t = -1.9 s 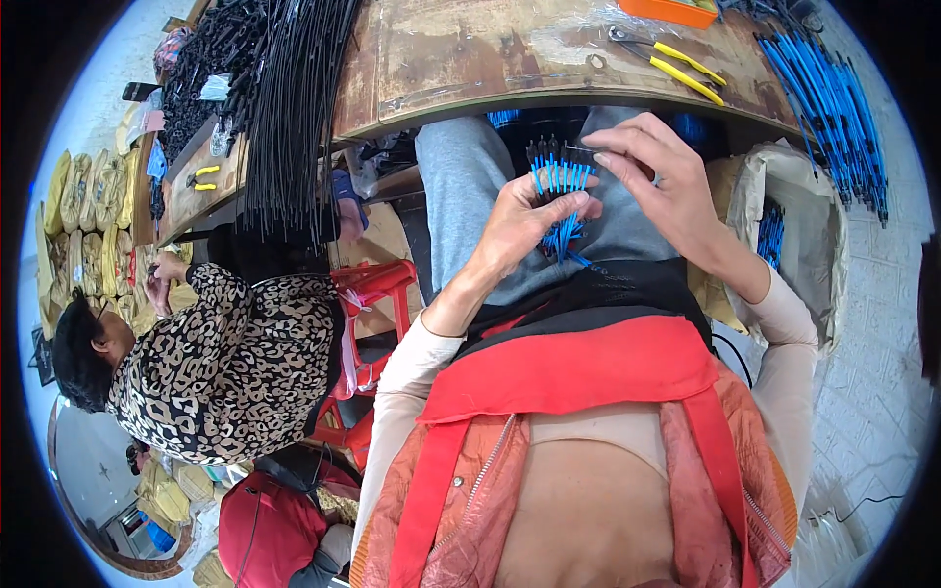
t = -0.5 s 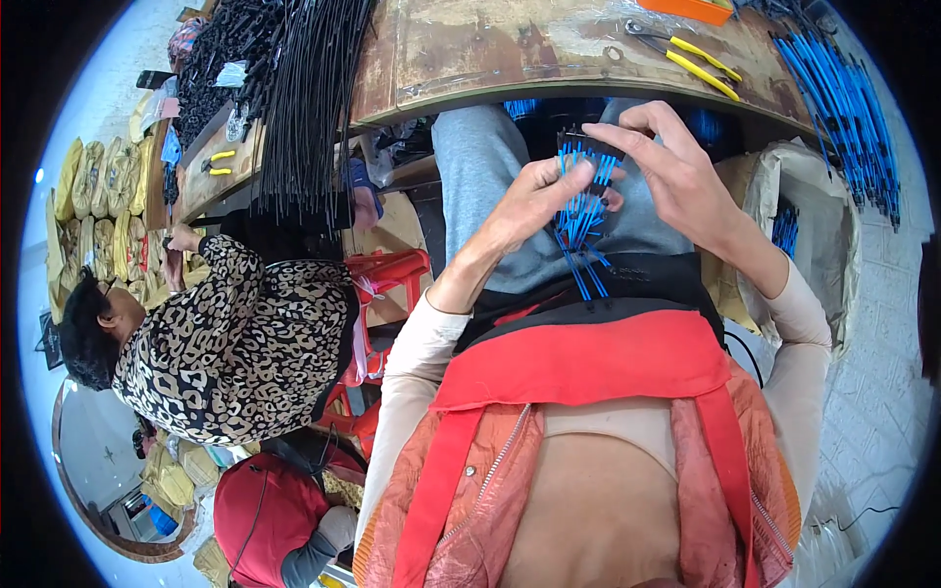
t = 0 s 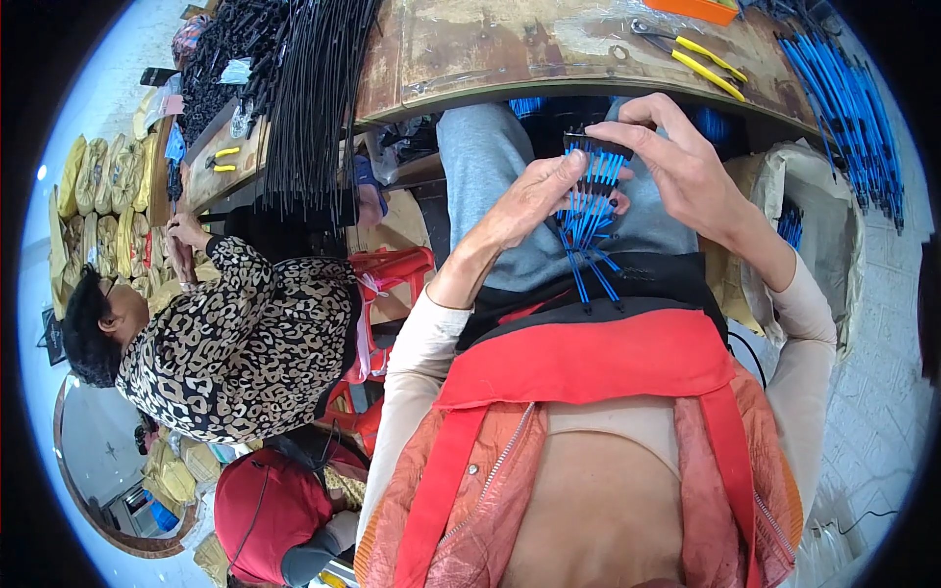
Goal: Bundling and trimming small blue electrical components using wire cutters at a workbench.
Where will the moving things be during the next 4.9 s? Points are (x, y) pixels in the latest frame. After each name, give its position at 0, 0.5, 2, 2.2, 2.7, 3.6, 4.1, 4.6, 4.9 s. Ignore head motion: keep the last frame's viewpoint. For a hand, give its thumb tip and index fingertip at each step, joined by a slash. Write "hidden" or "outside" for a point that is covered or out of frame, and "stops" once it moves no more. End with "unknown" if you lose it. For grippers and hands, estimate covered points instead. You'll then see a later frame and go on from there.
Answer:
bundle of blue ribs with black tips: (591, 198) (572, 143) (546, 98) (545, 97) (551, 99) (556, 100) (562, 99) (568, 98) (574, 100)
thin metal wire: (591, 138) (562, 89) (537, 51) (535, 50) (527, 46) (528, 44) (536, 42) (544, 40) (548, 41)
left hand: (577, 150)/(622, 178) (590, 137)/(602, 130) (564, 75)/(572, 59) (565, 75)/(573, 59) (569, 73)/(578, 59) (576, 73)/(586, 60) unknown
right hand: (648, 153)/(602, 130) (639, 20)/(612, 4) (619, 41)/(578, 9) (618, 39)/(576, 6) (629, 30)/outside (624, 33)/(586, 0) (623, 29)/(589, 2) (627, 26)/outside (635, 24)/outside

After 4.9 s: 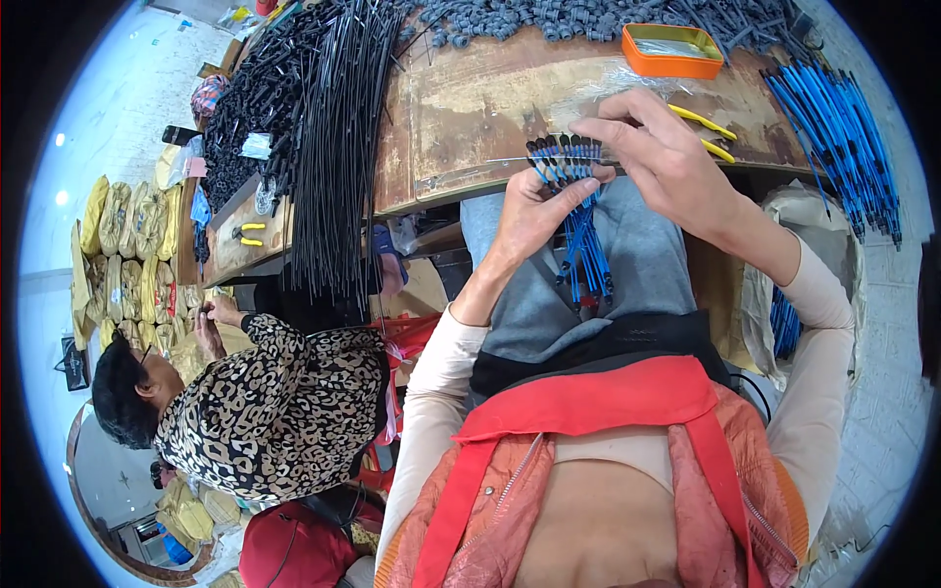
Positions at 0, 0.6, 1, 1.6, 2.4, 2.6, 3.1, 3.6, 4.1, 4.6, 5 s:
bundle of blue ribs with black tips: (575, 215) (580, 218) (583, 216) (582, 214) (590, 213) (585, 210) (576, 209) (525, 136) (559, 224) (547, 181) (539, 166)
thin metal wire: (551, 159) (557, 158) (560, 158) (559, 155) (572, 157) (566, 155) (561, 154) hidden hidden hidden hidden
left hand: (592, 186)/(602, 171) (597, 189)/(607, 173) (601, 186)/(610, 168) (603, 181)/(612, 165) (610, 189)/(618, 172) (605, 186)/(613, 167) (598, 185)/(605, 165) (511, 19)/(515, 5) (578, 226)/(587, 205) (563, 177)/(566, 155) (509, 183)/(494, 162)
right hand: (624, 145)/(585, 122) (627, 147)/(595, 131) (641, 146)/(598, 122) (652, 148)/(597, 119) (629, 141)/(586, 121) (654, 131)/(627, 103) (633, 129)/(612, 102) (579, 137)/(514, 172) (584, 155)/(533, 187) (555, 170)/(540, 148) (524, 137)/(515, 131)

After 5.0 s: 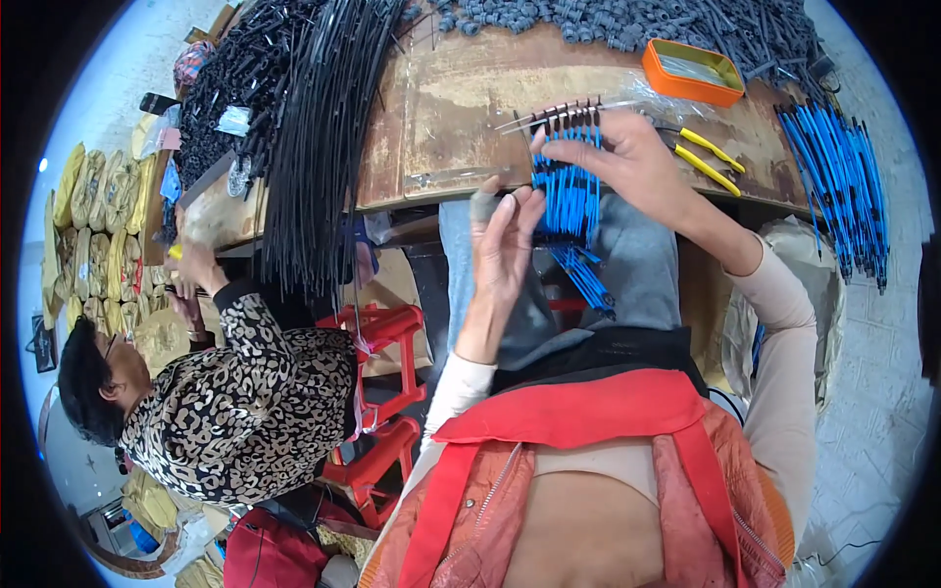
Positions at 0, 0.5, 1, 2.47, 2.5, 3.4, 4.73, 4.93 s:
bundle of blue ribs with black tips: (568, 191) (561, 233) (555, 218) (558, 225) (559, 225) (559, 229) (573, 216) (607, 210)
left hand: (522, 200)/(507, 172) (568, 201)/(581, 155) (558, 209)/(584, 164) (567, 209)/(586, 166) (567, 208)/(587, 166) (572, 205)/(589, 162) (580, 187)/(578, 148) (605, 223)/(609, 196)
right hand: (556, 155)/(544, 145) (559, 210)/(545, 194) (692, 73)/(686, 65) (605, 133)/(581, 111) (606, 133)/(582, 111) (599, 126)/(584, 111) (553, 190)/(546, 152) (610, 196)/(595, 197)

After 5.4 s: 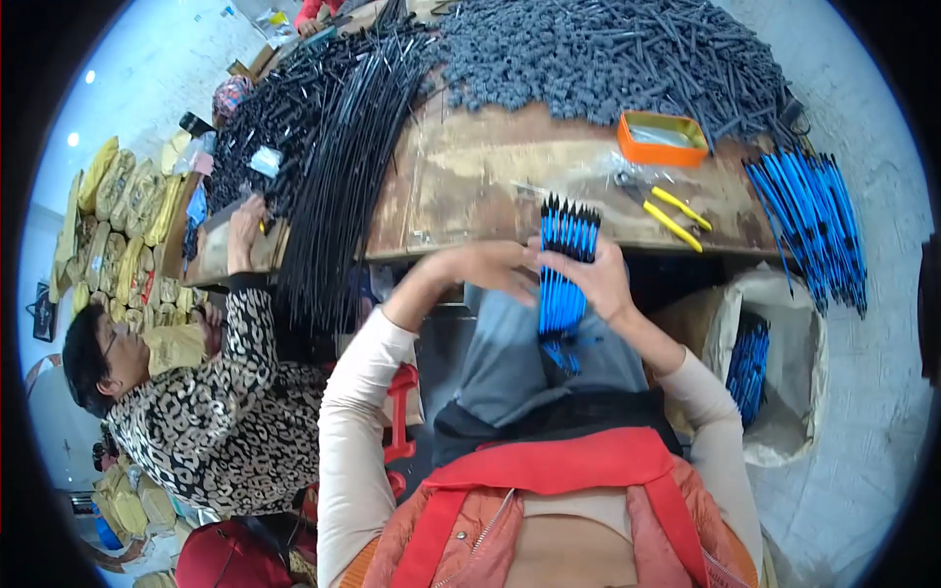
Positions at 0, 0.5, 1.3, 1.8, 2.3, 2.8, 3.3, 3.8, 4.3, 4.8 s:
bundle of blue ribs with black tips: (565, 272) (560, 248) (551, 239) (547, 240) (546, 244) stops
left hand: (537, 299)/(557, 267) (519, 105)/(507, 98) (484, 146)/(503, 137) (478, 160)/(487, 139) (482, 158)/(490, 135) (483, 157)/(488, 132) (489, 162)/(493, 136) (493, 167)/(501, 149) (497, 175)/(498, 147) (518, 181)/(501, 148)
right hand: (545, 259)/(542, 239) (539, 243)/(535, 223) (532, 222)/(524, 213) (529, 222)/(519, 209) (527, 226)/(519, 212) (529, 225)/(519, 211) (529, 223)/(521, 211) (531, 223)/(521, 209) (527, 218)/(519, 211) (526, 219)/(519, 219)

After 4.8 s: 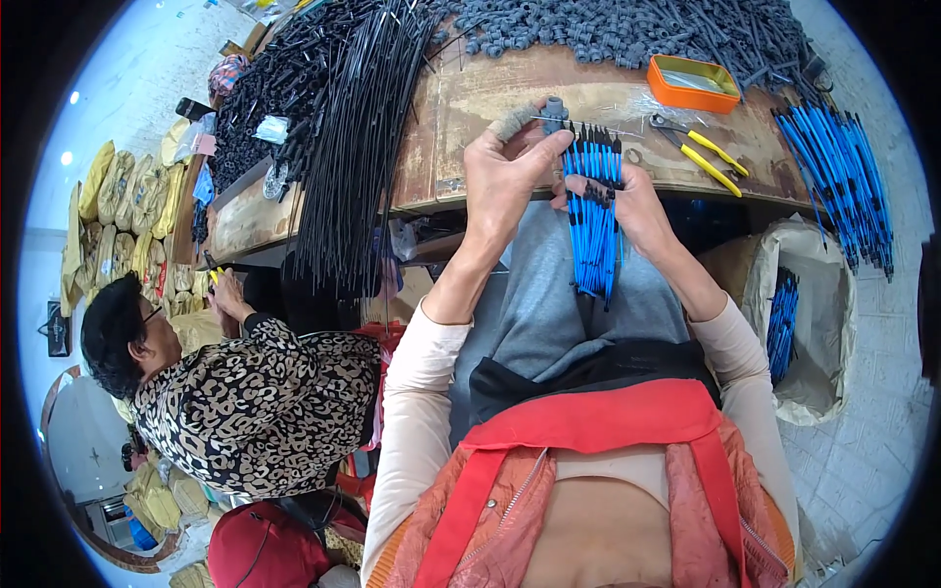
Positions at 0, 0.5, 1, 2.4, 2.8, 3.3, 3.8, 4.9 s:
bundle of blue ribs with black tips: (594, 209) (591, 208) (590, 206) (589, 219) (586, 227) (594, 252) (581, 261) (565, 285)
gray plastic hub: (554, 115) (548, 115) (548, 114) (558, 120) (558, 130) (563, 154) (545, 186) (525, 208)
left hand: (568, 141)/(545, 106) (561, 137)/(538, 106) (556, 132)/(540, 102) (549, 129)/(565, 118) (548, 144)/(561, 128) (550, 166)/(568, 142) (528, 197)/(545, 167) (536, 228)/(522, 206)
right hand: (574, 179)/(564, 178) (576, 180)/(561, 180) (585, 183)/(583, 167) (587, 177)/(568, 177) (585, 195)/(570, 195) (596, 210)/(584, 233) (576, 238)/(563, 252) (554, 258)/(555, 258)

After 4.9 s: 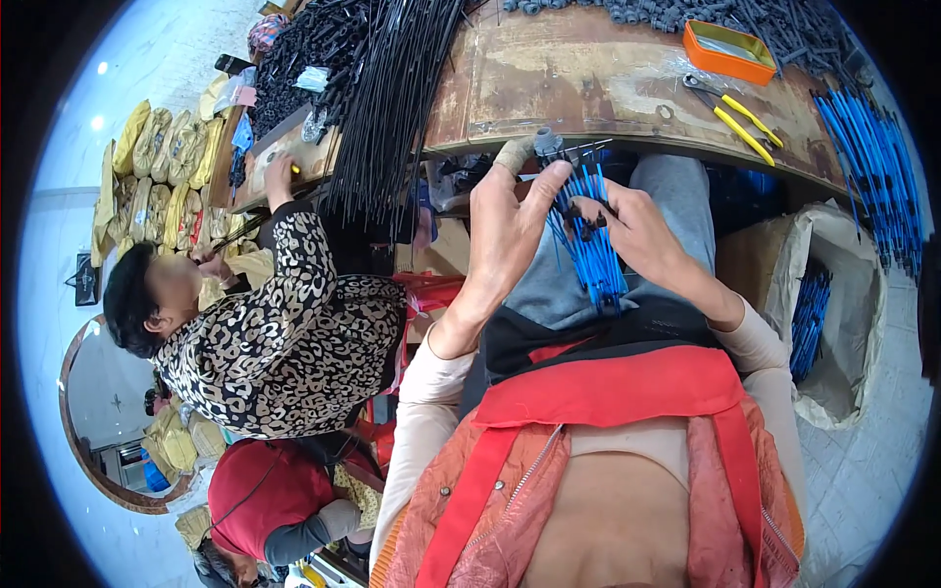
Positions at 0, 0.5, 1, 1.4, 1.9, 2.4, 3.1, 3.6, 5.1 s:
bundle of blue ribs with black tips: (587, 228) (595, 225) (601, 235) (596, 242) (590, 275) (587, 275) (594, 268) (597, 226) (630, 250)
yellow-handled wire cutters: (731, 115) (731, 115) (731, 115) (731, 115) (731, 115) (731, 115) (731, 115) (717, 101) (697, 197)
gray plastic hub: (548, 146) (555, 135) (571, 141) (568, 142) (558, 187) (553, 204) (562, 194) (575, 172) (624, 186)
left hand: (558, 164)/(546, 145) (565, 153)/(559, 140) (582, 160)/(582, 140) (574, 162)/(589, 142) (579, 201)/(575, 185) (579, 227)/(568, 195) (595, 205)/(585, 197) (609, 192)/(601, 182) (654, 217)/(660, 181)
right hand: (577, 200)/(579, 203) (591, 190)/(599, 201) (591, 197)/(591, 204) (593, 199)/(596, 219) (577, 234)/(587, 247) (592, 246)/(593, 240) (599, 233)/(589, 222) (725, 113)/(733, 94) (719, 224)/(708, 175)

